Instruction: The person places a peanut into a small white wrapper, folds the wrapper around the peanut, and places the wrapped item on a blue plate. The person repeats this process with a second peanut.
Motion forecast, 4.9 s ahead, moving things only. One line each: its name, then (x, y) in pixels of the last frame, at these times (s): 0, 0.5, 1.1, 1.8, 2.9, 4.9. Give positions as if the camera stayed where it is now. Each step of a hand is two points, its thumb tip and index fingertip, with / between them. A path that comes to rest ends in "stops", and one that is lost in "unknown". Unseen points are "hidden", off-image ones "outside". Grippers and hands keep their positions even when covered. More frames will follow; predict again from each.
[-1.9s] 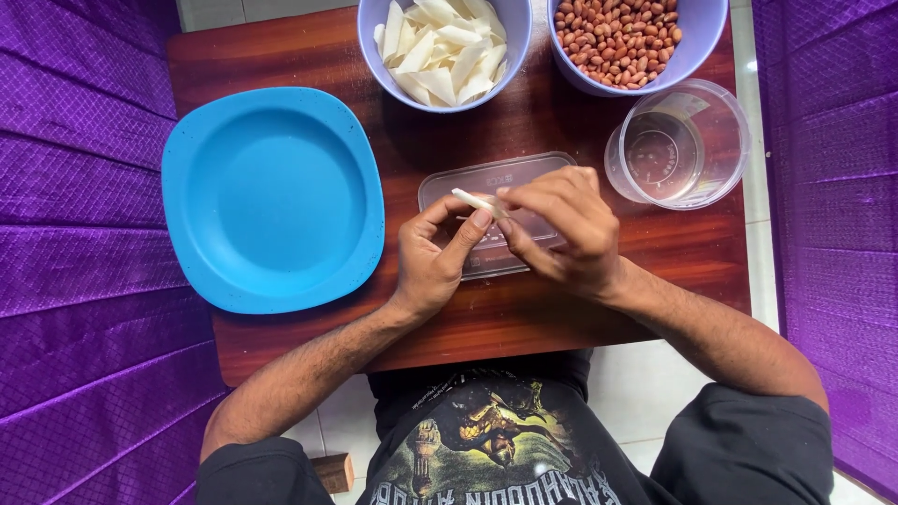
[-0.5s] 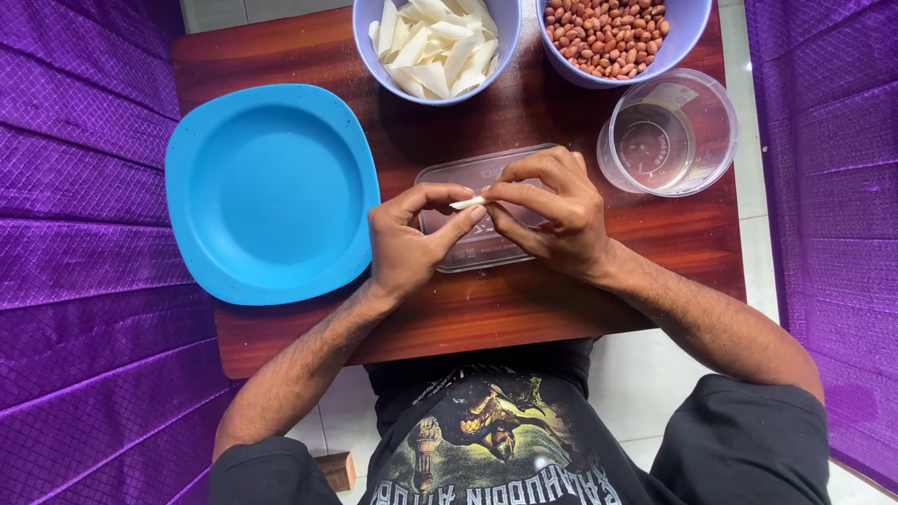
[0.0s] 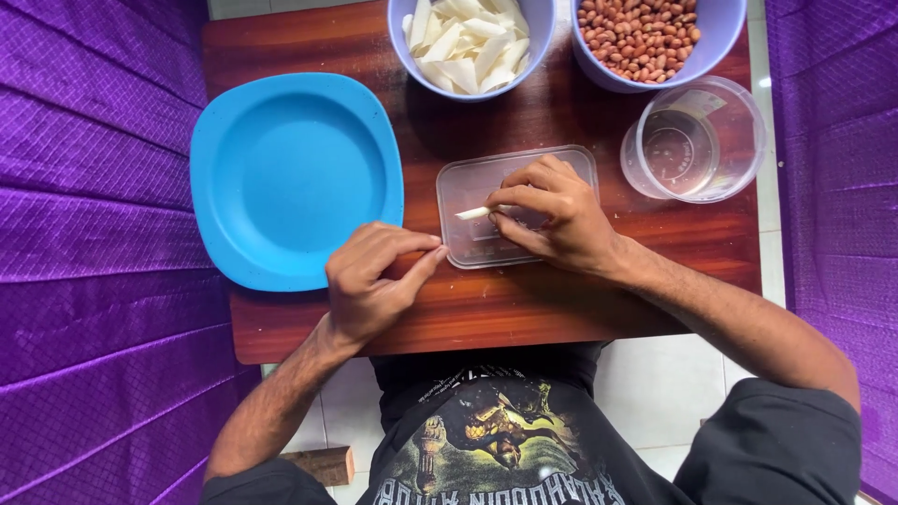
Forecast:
rolled white wrapper: (476, 213) (292, 170) (246, 178) (236, 182) (232, 166) (249, 150)
left hand: (442, 248)/(440, 246) (203, 157)/(204, 154) (246, 177)/(237, 183) (236, 175)/(229, 186) (242, 165)/(220, 173) (426, 4)/outside
right hand: (494, 209)/(490, 205) (306, 158)/(323, 159) (240, 165)/(260, 164) (235, 166)/(255, 167) (254, 120)/(257, 133) outside

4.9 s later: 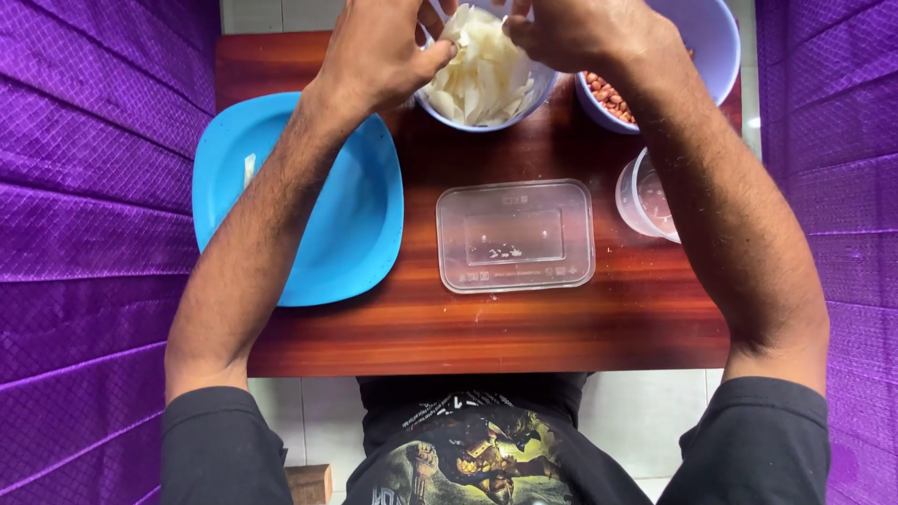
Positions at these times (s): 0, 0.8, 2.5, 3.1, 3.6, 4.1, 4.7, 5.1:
small white wrapper: hidden (423, 23) (668, 98) (666, 87) (599, 68) (516, 44) (489, 34) (487, 30)
left hand: (444, 50)/(443, 23) (438, 29)/(421, 29) (462, 58)/(468, 53) (470, 76)/(487, 51) (478, 96)/(501, 67) (492, 75)/(478, 67) (489, 57)/(480, 57) (486, 45)/(478, 44)
right hand: (513, 26)/(500, 23) (463, 91)/(434, 54) (658, 63)/(687, 68) (664, 76)/(662, 51) unknown

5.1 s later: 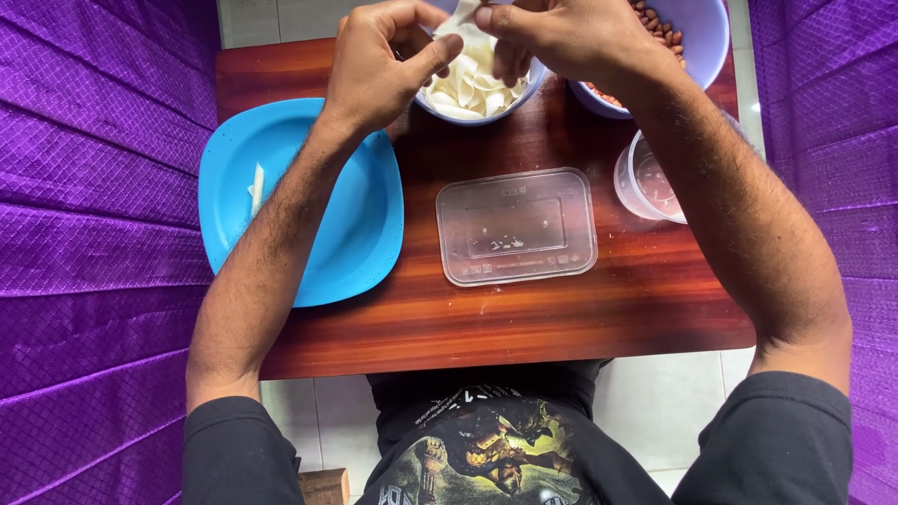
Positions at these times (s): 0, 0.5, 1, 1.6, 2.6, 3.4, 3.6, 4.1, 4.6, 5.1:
small white wrapper: (462, 24) (484, 104) (496, 183) (503, 201) (505, 232) (499, 231) (498, 234) (498, 226) (507, 226) (512, 230)
left hand: (461, 38)/(453, 38) (471, 98)/(477, 93) (481, 203)/(484, 180) (494, 219)/(492, 183) (501, 235)/(505, 214) (497, 238)/(506, 212) (498, 240)/(506, 215) (497, 239)/(504, 205) (508, 254)/(511, 241) (513, 259)/(512, 246)
right hand: (478, 16)/(476, 42) (484, 99)/(482, 99) (504, 200)/(495, 146) (512, 214)/(511, 151) (504, 222)/(493, 177) (504, 219)/(492, 189) (501, 218)/(491, 190) (511, 215)/(496, 191) (513, 222)/(496, 197) (556, 208)/(543, 203)

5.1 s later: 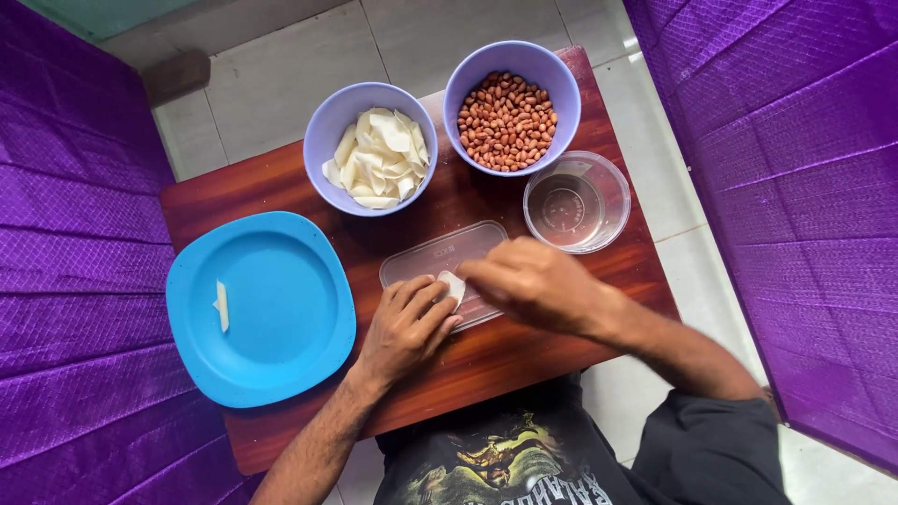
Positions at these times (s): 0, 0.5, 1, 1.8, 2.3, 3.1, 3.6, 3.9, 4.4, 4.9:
reddish-brown peanut: hidden hidden hidden (466, 255) (450, 298) hidden hidden hidden hidden hidden
left hand: (457, 314)/(454, 302) (471, 325)/(453, 303) (465, 319)/(451, 306) (453, 311)/(446, 302) (446, 308)/(446, 304) stops
right hand: (476, 271)/(464, 269) (526, 109)/(535, 115) (524, 106)/(531, 111) (473, 260)/(459, 257) (463, 301)/(455, 301) (460, 298)/(453, 298) stops

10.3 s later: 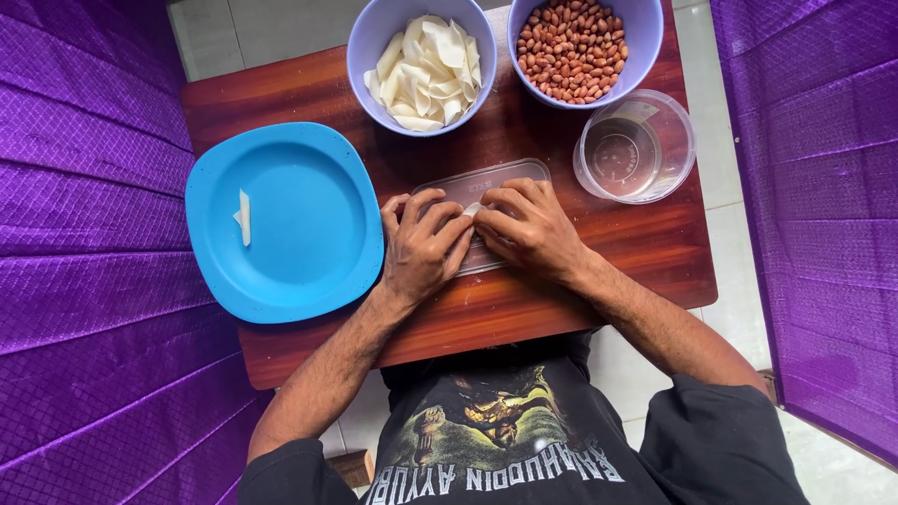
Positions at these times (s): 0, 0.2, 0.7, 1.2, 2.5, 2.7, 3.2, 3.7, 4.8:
small white wrapper: (473, 210) (473, 211) (473, 210) (474, 210) (474, 213) (474, 217) (476, 221) (479, 231) (477, 250)
left hand: (469, 224)/(470, 221) (470, 223)/(471, 220) (470, 219)/(470, 218) (470, 220)/(469, 214) (472, 219)/(472, 216) (473, 219)/(472, 214) (473, 222)/(473, 217) (479, 236)/(479, 222) (479, 258)/(470, 220)
right hand: (486, 222)/(480, 219) (485, 220)/(481, 218) (487, 218)/(479, 216) (484, 214)/(479, 211) (487, 216)/(481, 214) (487, 215)/(480, 213) (485, 217)/(480, 213) (486, 231)/(485, 230) (479, 248)/(478, 252)

